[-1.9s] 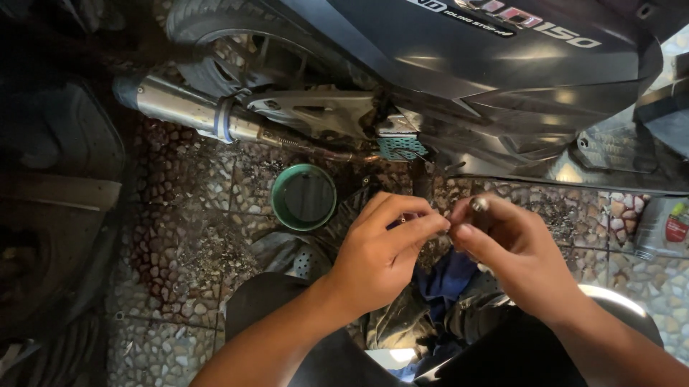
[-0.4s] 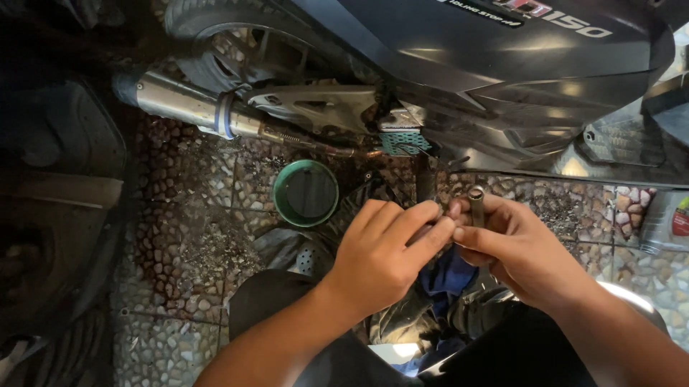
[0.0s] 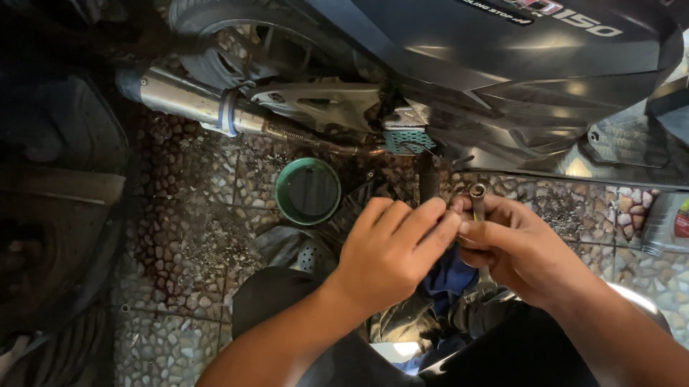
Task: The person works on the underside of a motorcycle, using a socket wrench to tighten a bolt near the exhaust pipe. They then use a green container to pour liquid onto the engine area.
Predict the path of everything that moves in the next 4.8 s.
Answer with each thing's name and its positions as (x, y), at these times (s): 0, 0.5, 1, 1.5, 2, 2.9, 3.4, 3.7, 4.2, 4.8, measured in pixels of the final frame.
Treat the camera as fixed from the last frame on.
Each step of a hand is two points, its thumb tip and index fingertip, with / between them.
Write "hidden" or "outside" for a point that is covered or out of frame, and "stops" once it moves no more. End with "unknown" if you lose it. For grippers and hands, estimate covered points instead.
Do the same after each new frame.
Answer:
left hand: (437, 238)/(455, 210) (428, 232)/(452, 211) (426, 233)/(451, 210) (419, 234)/(443, 210) (428, 231)/(442, 213) (430, 232)/(445, 210) (437, 241)/(449, 215) (438, 241)/(449, 215) (433, 231)/(446, 212) (438, 229)/(444, 212)

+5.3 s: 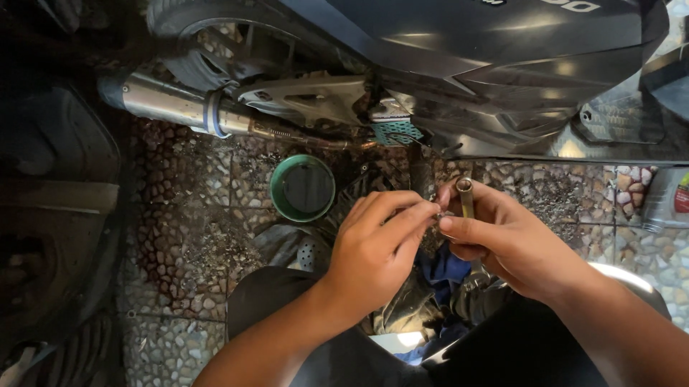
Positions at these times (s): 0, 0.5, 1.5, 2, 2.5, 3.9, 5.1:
metal socket wrench: (468, 213) (467, 215) (472, 211) (480, 204) (464, 205) hidden hidden
small metal bolt: (439, 214) (435, 213) (425, 210) (438, 222) hidden hidden hidden
left hand: (425, 225)/(434, 202) (427, 235)/(434, 210) (419, 219)/(426, 194) (429, 226)/(427, 212) (303, 160)/(289, 115) (255, 126)/(256, 121) (308, 149)/(307, 135)
right hand: (446, 219)/(440, 204) (447, 224)/(440, 209) (441, 227)/(441, 206) (446, 217)/(449, 209) (443, 223)/(449, 217) (389, 223)/(390, 220) (465, 173)/(457, 164)

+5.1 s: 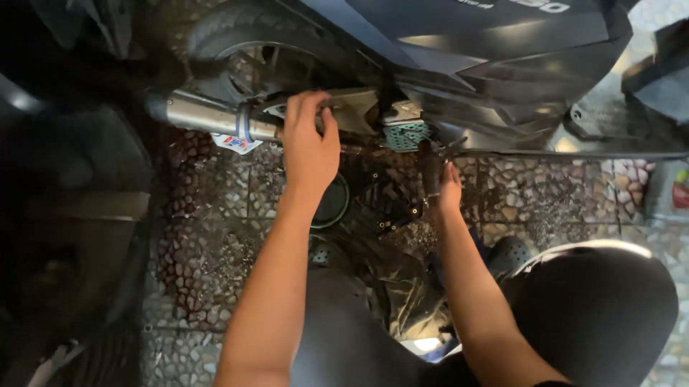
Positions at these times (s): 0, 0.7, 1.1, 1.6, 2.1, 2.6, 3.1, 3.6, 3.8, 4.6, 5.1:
left hand: (327, 109)/(327, 96) (353, 123)/(354, 111) (335, 114)/(335, 106) (343, 106)/(343, 100) (333, 107)/(334, 102) (328, 109)/(328, 104) (331, 112)/(330, 107) (329, 112)/(329, 109) (325, 115)/(325, 111) stops
right hand: (452, 163)/(445, 158) (435, 147)/(431, 144) (417, 138)/(398, 131) (417, 143)/(408, 138) (413, 148)/(410, 133) (414, 147)/(407, 137) (420, 142)/(414, 133) (414, 146)/(406, 139) (422, 137)/(417, 129) (416, 140)/(419, 132) (411, 146)/(416, 136)

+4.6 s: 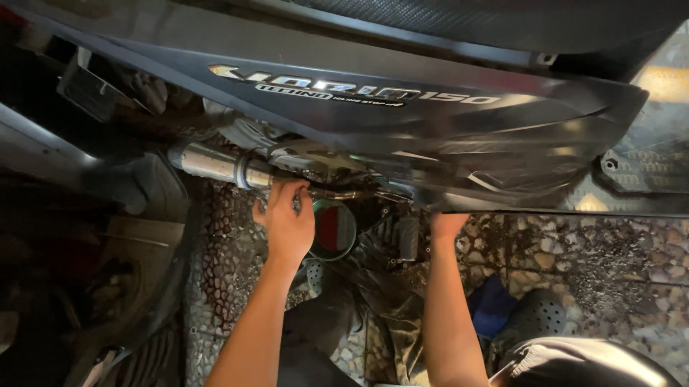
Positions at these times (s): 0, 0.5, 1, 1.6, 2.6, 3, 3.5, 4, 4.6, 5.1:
left hand: (305, 190)/(308, 186) (306, 194)/(308, 187) (309, 194)/(312, 188) (310, 193)/(311, 187) (307, 191)/(309, 185) (309, 193)/(311, 186) (312, 193)/(313, 188) (310, 192)/(312, 186) (312, 189)/(314, 182) (323, 194)/(324, 185)
right hand: (442, 191)/(448, 181) (434, 198)/(443, 186) (434, 198)/(430, 188) (436, 195)/(427, 185) (441, 186)/(473, 182) (438, 190)/(426, 181) (438, 182)/(405, 171) (452, 189)/(467, 180) (411, 208)/(422, 197) (401, 218)/(395, 213)

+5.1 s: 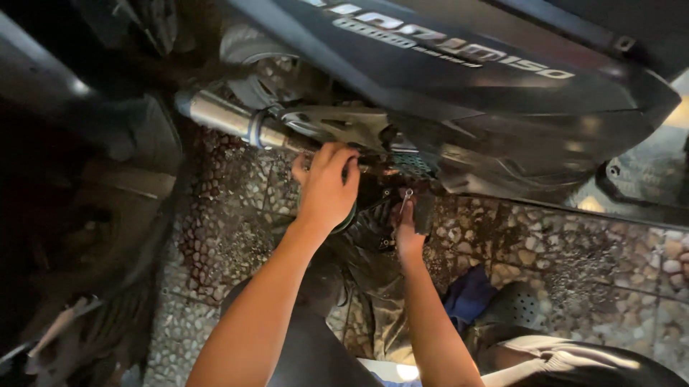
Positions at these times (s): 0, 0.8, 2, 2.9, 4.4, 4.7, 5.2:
left hand: (353, 164)/(355, 155) (343, 171)/(348, 165) (333, 158)/(339, 155) (331, 150)/(335, 146) stops
right hand: (408, 201)/(400, 195) (415, 208)/(415, 191) (465, 177)/(473, 168) (484, 146)/(479, 143) (492, 147)/(483, 153) (497, 147)/(489, 144) (508, 168)/(527, 153)

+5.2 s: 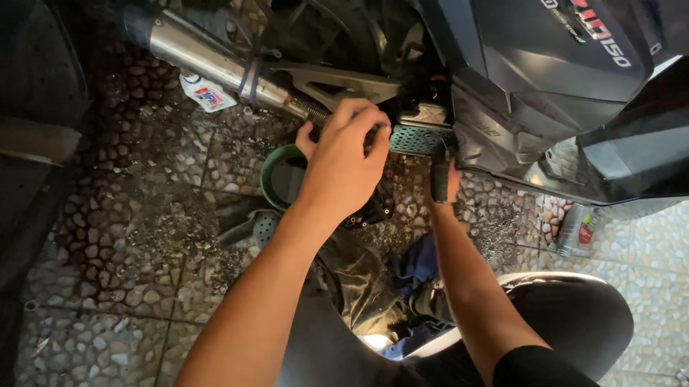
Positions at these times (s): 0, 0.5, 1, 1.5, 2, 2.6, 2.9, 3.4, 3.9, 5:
right hand: (434, 165)/(445, 153) (420, 166)/(426, 163) (411, 149)/(408, 151) (436, 172)/(445, 159) (406, 156)/(412, 145) (421, 162)/(426, 157) (428, 170)/(437, 163) (398, 137)/(390, 134) (406, 156)/(413, 149) (407, 139)/(396, 132)

